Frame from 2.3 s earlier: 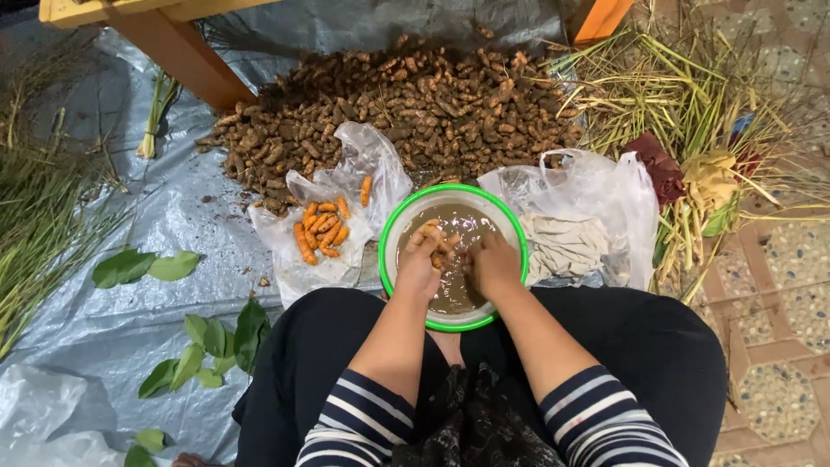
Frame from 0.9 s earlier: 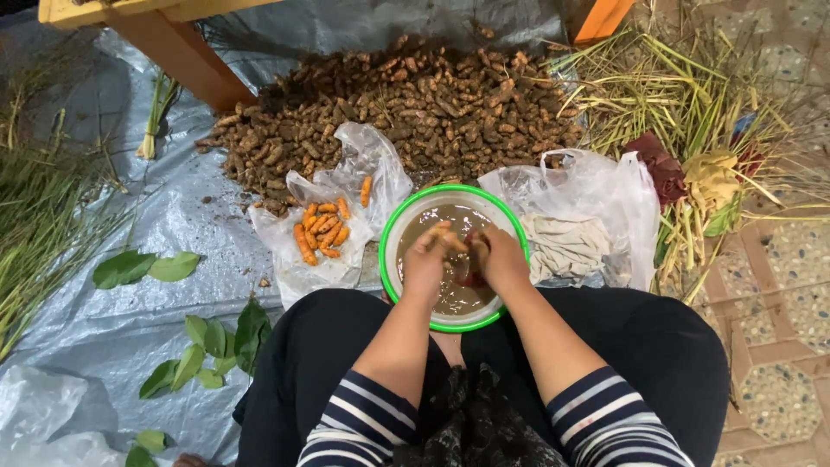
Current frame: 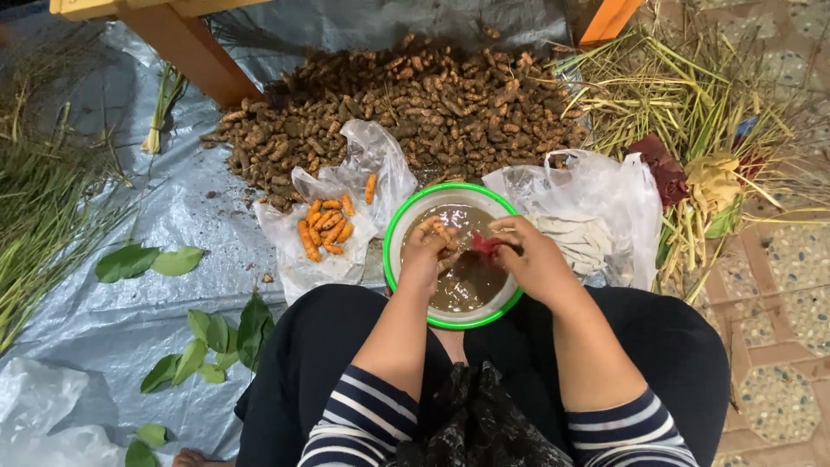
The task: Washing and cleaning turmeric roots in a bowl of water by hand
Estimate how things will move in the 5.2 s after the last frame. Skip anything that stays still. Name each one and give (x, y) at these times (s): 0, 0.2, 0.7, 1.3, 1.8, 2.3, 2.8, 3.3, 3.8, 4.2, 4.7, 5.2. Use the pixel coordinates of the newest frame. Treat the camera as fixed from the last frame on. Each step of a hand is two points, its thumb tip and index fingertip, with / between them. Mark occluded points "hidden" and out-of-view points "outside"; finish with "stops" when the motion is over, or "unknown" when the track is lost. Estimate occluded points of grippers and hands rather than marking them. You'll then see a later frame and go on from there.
branched turmeric root: (442, 235) (440, 228) (443, 230) (471, 246) (468, 241) (470, 254) (462, 236) (457, 233) (459, 238) (461, 256) (466, 244) (445, 237)
small red scrubbing cloth: (485, 245) (500, 239) hidden hidden hidden hidden hidden hidden hidden hidden (486, 262) (480, 250)
left hand: (448, 238)/(437, 220) (442, 227)/(431, 211) (444, 231)/(434, 209) (478, 263)/(470, 227) (472, 262)/(473, 239) (476, 272)/(481, 251) (464, 244)/(461, 219) (456, 241)/(460, 230) (457, 246)/(463, 233) (456, 248)/(464, 241) (474, 247)/(468, 238) (448, 234)/(444, 228)
right hand: (499, 250)/(485, 223) (509, 244)/(514, 231) (479, 268)/(471, 261) (483, 238)/(480, 234) (472, 247)/(471, 246) (475, 240)/(474, 237) (468, 270)/(472, 266) (460, 248)/(460, 244) (470, 247)/(466, 246) (475, 249)/(461, 245) (488, 231)/(490, 227) (475, 256)/(475, 252)

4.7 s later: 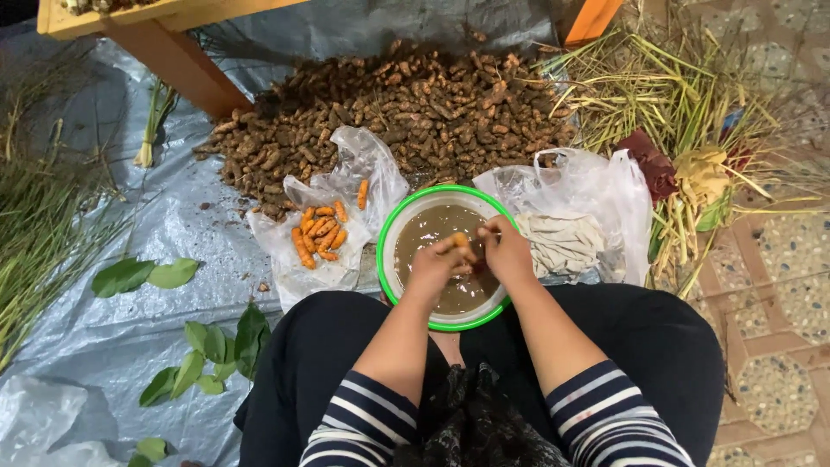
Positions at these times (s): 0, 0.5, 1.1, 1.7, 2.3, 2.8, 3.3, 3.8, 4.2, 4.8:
branched turmeric root: (460, 245) (440, 239) (449, 244) (459, 250) (466, 247) (449, 250) (455, 249) (458, 248) (455, 254) (454, 245)
small red scrubbing cloth: (481, 263) (475, 251) (466, 234) (474, 244) (481, 253) (462, 242) (471, 241) (473, 247) (476, 244) (480, 241)
left hand: (468, 249)/(462, 240) (443, 236)/(438, 230) (463, 250)/(457, 232) (469, 259)/(462, 242) (472, 261)/(463, 246) (469, 257)/(456, 243) (473, 261)/(460, 242) (471, 261)/(462, 242) (466, 261)/(457, 247) (452, 240)/(456, 241)
right hand: (482, 232)/(484, 228) (470, 257)/(470, 253) (461, 238)/(469, 230) (468, 242)/(458, 236) (485, 231)/(470, 227) (461, 244)/(454, 236) (472, 235)/(466, 228) (476, 235)/(469, 230) (463, 236)/(463, 231) (488, 223)/(485, 218)

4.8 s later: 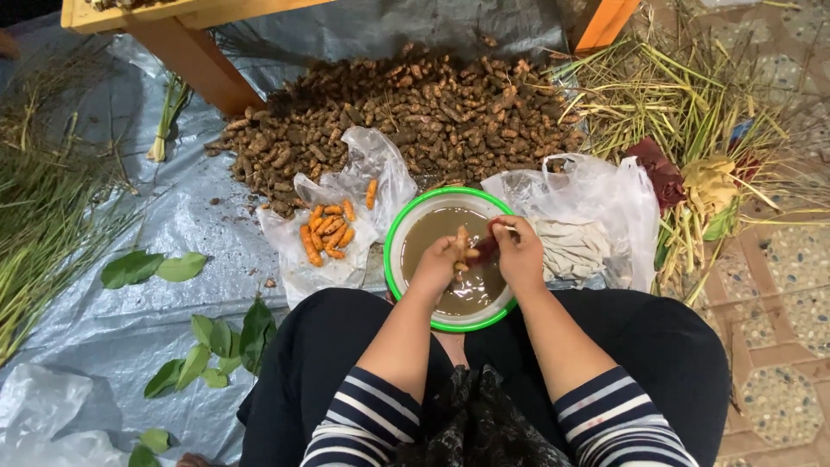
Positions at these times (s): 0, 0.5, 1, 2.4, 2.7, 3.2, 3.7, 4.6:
left hand: (460, 242)/(464, 242) (457, 246)/(466, 244) (457, 251)/(470, 253) (458, 242)/(463, 232) (458, 238)/(459, 218) (447, 232)/(452, 215) (458, 241)/(465, 226) (470, 254)/(474, 240)
right hand: (496, 225)/(493, 220) (486, 232)/(476, 223) (462, 243)/(456, 234) (483, 234)/(478, 238) (469, 264)/(471, 260) (489, 234)/(488, 231) (485, 234)/(480, 236) (476, 236)/(466, 243)

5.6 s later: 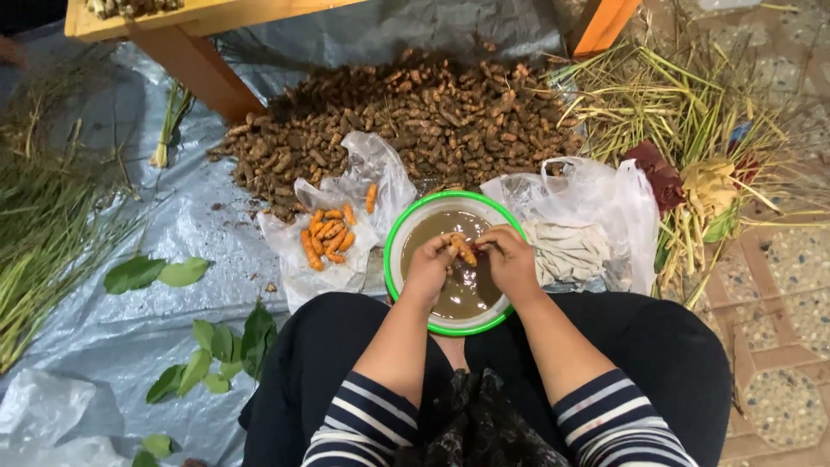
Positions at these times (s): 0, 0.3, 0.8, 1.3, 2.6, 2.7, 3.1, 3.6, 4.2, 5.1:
branched turmeric root: (462, 249) (462, 249) (450, 246) (450, 244) (454, 242) (449, 238) (449, 236) (464, 237) (470, 248) (462, 246)
small red scrubbing cloth: (481, 248) (480, 248) (470, 254) (477, 246) (471, 241) (476, 245) (473, 241) (464, 245) (470, 241) (479, 235)
left hand: (454, 250)/(459, 238) (456, 251)/(463, 239) (449, 253)/(452, 241) (441, 245)/(444, 232) (447, 234)/(458, 229) (439, 236)/(450, 230) (437, 229)/(449, 228) (456, 248)/(461, 245) (466, 257)/(472, 253) (454, 245)/(465, 246)
right hand: (484, 239)/(478, 244) (479, 242)/(474, 244) (481, 242)/(466, 250) (480, 239)/(476, 237) (477, 234)/(478, 233) (483, 234)/(484, 231) (480, 232)/(480, 228) (471, 244)/(458, 235) (474, 237)/(469, 229) (484, 233)/(482, 229)

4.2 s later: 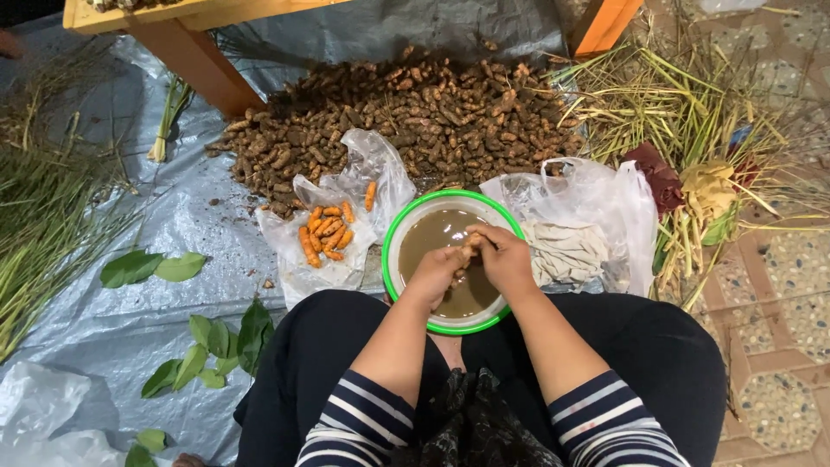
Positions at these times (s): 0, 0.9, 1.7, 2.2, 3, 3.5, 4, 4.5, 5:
branched turmeric root: (468, 248) (461, 245) (453, 243) (451, 238) (444, 236) (451, 245) (442, 233) (454, 239) (462, 248)
left hand: (465, 256)/(470, 253) (452, 244)/(463, 245) (450, 237)/(452, 235) (455, 242)/(447, 229) (450, 242)/(439, 232) (468, 256)/(455, 245) (449, 239)/(436, 234) (451, 239)/(451, 218) (458, 247)/(459, 235)
right hand: (472, 236)/(467, 229) (482, 232)/(480, 228) (473, 241)/(475, 234) (477, 235)/(477, 221) (473, 238)/(478, 230) (474, 237)/(473, 227) (461, 252)/(454, 240) (477, 235)/(475, 223) (489, 237)/(476, 238)

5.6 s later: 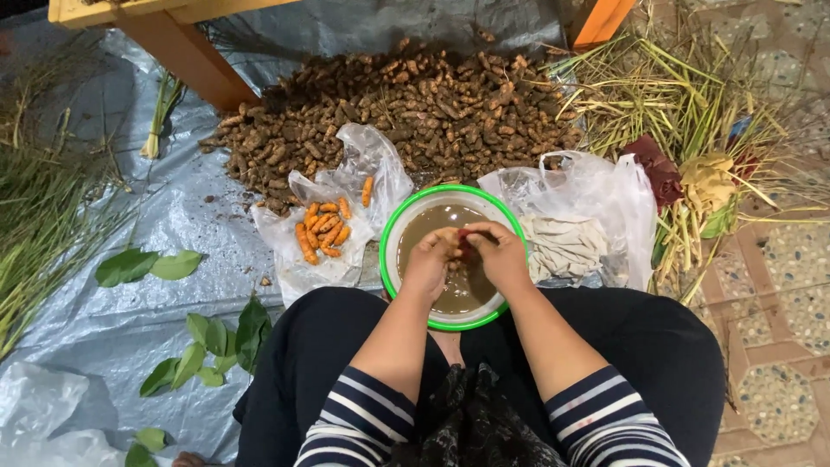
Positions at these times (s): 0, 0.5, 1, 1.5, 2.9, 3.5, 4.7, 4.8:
branched turmeric root: (451, 241) (453, 243) (455, 245) (453, 255) (436, 242) (456, 259) stops
small red scrubbing cloth: (464, 239) (475, 240) (485, 229) (470, 245) (463, 250) (468, 251) (471, 247) hidden
left hand: (454, 239)/(456, 233) (443, 277)/(439, 256) (452, 254)/(452, 255) (457, 263)/(452, 258) (434, 241)/(431, 230) (454, 259)/(454, 244) stops
right hand: (467, 236)/(464, 227) (484, 224)/(485, 216) (494, 220)/(495, 211) (472, 234)/(464, 237) (467, 243)/(463, 244) (474, 238)/(465, 247) (481, 240)/(472, 243) (473, 245)/(457, 253)

